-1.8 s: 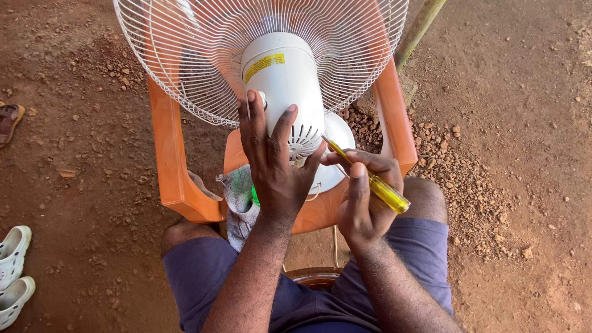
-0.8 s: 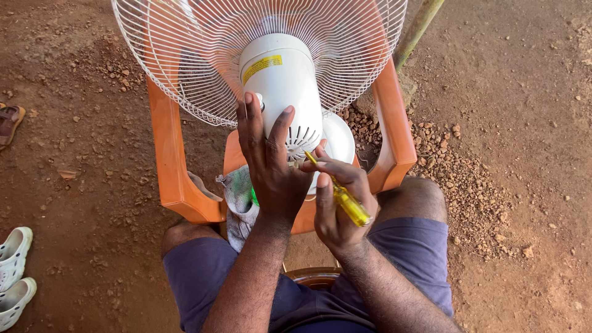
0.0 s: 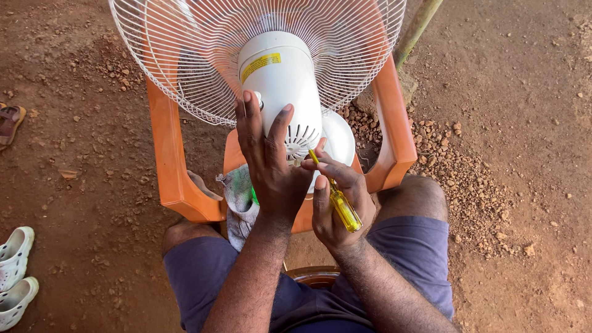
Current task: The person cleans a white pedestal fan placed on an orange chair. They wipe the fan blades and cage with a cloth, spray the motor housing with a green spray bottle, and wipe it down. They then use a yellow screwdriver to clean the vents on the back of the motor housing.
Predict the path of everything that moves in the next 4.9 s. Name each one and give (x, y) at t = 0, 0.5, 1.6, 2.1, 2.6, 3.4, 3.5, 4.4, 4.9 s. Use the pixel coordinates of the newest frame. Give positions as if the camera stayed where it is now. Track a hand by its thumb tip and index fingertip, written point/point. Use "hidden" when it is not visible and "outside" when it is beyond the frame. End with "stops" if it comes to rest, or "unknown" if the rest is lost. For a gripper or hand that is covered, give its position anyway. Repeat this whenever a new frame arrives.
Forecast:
yellow screwdriver: (334, 191) (336, 194) (353, 177) (351, 177) (365, 173) (353, 174) (350, 177) (336, 182) (343, 179)
right hand: (318, 178)/(324, 168) (324, 183)/(326, 173) (344, 169)/(340, 158) (343, 166)/(336, 156) (366, 166)/(354, 158) (351, 165)/(341, 158) (349, 167)/(338, 160) (326, 170)/(325, 167) (336, 169)/(328, 165)

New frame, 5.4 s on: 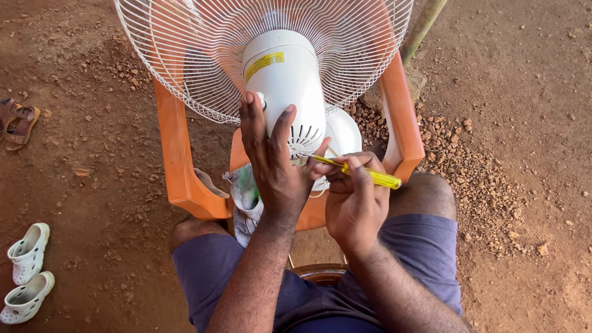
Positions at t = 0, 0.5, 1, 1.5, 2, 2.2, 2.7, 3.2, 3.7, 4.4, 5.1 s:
yellow screwdriver: (353, 169) (369, 180) (359, 189) (324, 212) (325, 216) (325, 211) (381, 180) (391, 196) (371, 162) (373, 179) (367, 197)
grey cloth: (244, 203) (244, 203) (245, 192) (255, 219) (299, 237) (309, 247) (299, 242) (298, 230) (276, 212) (233, 232) (275, 226)
left hand: (334, 139)/(287, 106) (332, 153)/(284, 109) (253, 211)/(244, 202) (246, 217)/(241, 213) (301, 229)/(297, 226) (309, 234)/(302, 229) (284, 227)/(282, 222) (270, 221)/(272, 211) (261, 210)/(259, 195) (205, 218)/(203, 211) (267, 210)/(256, 208)
right hand: (356, 162)/(342, 160) (377, 177)/(362, 173) (361, 186)/(352, 186) (325, 209)/(315, 209) (314, 217)/(311, 222) (319, 209)/(315, 218) (383, 174)/(371, 176) (388, 192)/(373, 181) (351, 161)/(352, 148) (368, 171)/(363, 163) (348, 198)/(354, 173)

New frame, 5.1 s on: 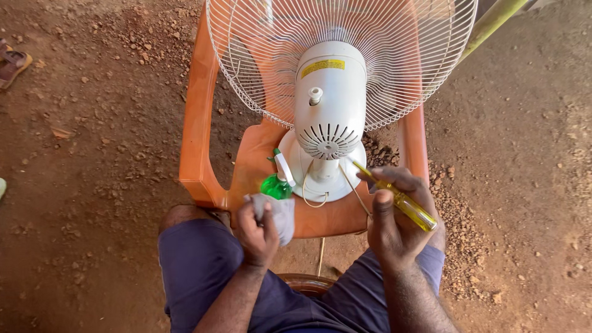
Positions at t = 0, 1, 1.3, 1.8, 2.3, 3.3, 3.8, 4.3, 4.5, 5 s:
yellow screwdriver: (393, 195) (392, 157) (391, 155) (376, 176) (355, 187) (356, 183) (358, 192) (356, 179) (355, 181) (361, 188)
grey cloth: (276, 216) (262, 203) (260, 205) (248, 205) stops
left hand: (268, 201)/(257, 197) (279, 189)/(265, 173) (279, 188)/(267, 174) (364, 169)/(316, 112) (368, 150)/(332, 107) (362, 147)/(333, 106) (364, 149)/(329, 107) (351, 142)/(324, 104) (352, 146)/(321, 106) (364, 148)/(317, 112)
right hand: (379, 192)/(382, 174) (372, 143)/(382, 140) (365, 139)/(380, 138) (348, 164)/(372, 154) (340, 170)/(349, 167) (345, 168)/(351, 166) (348, 176)/(348, 174) (344, 165)/(348, 161) (342, 166)/(346, 162) (351, 175)/(350, 170)

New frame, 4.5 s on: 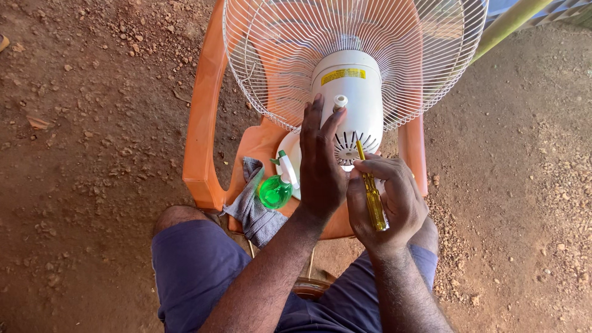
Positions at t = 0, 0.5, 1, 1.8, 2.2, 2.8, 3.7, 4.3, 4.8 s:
yellow screwdriver: (370, 185) (375, 192) (368, 185) (357, 183) (355, 181) (377, 177) (362, 193) (375, 200) (385, 197)
left hand: (362, 150)/(338, 110) (373, 153)/(334, 115) (359, 146)/(334, 112) (353, 150)/(333, 113) (353, 155)/(335, 112) (371, 150)/(337, 113) (384, 152)/(340, 113) stops
right hand: (357, 169)/(363, 165) (364, 179)/(365, 174) (352, 171)/(359, 164) (338, 164)/(348, 160) (330, 162)/(346, 149) (353, 163)/(363, 158) (342, 182)/(354, 170) (359, 190)/(368, 175) (377, 188)/(376, 172)

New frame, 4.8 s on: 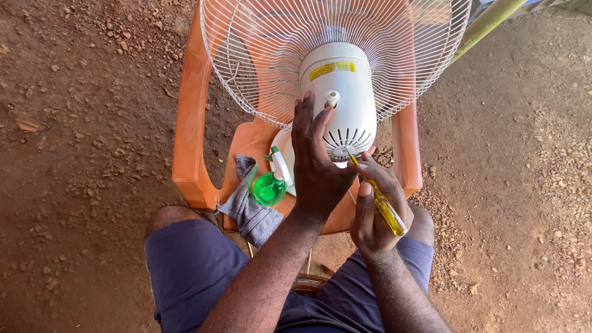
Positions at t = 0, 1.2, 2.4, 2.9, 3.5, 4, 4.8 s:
yellow screwdriver: (375, 192) (385, 182) (364, 196) (387, 176) (372, 191) (370, 195) (367, 189)
left hand: (377, 148)/(325, 109) (376, 148)/(324, 108) (364, 143)/(326, 108) (372, 152)/(323, 109) (372, 148)/(324, 111) (374, 148)/(326, 110) (369, 163)/(323, 109)
right hand: (367, 184)/(365, 167) (381, 176)/(372, 161) (351, 180)/(357, 168) (385, 169)/(369, 159) (356, 179)/(358, 166) (359, 181)/(362, 169) (354, 175)/(355, 165)

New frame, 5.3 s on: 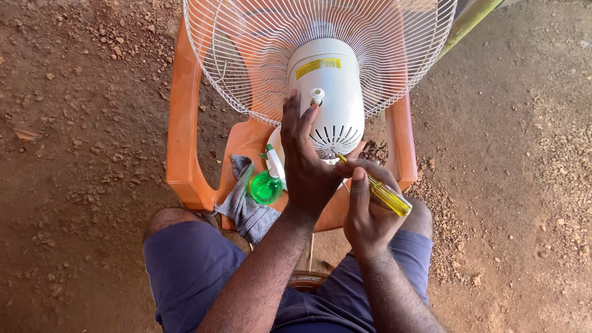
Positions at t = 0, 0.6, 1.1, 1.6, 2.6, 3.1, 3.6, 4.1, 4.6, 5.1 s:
yellow screwdriver: (372, 183) (352, 181) (348, 191) (354, 181) (349, 183) (345, 182) (351, 179) (355, 188) (352, 181) (358, 190)
left hand: (368, 158)/(311, 109) (364, 141)/(314, 103) (368, 141)/(319, 102) stops
right hand: (354, 170)/(352, 158) (339, 173)/(345, 156) (334, 182)/(344, 158) (343, 171)/(345, 156) (337, 175)/(349, 156) (335, 172)/(351, 166) (339, 173)/(355, 167) (342, 178)/(359, 175) (337, 175)/(355, 167) (344, 180)/(362, 175)

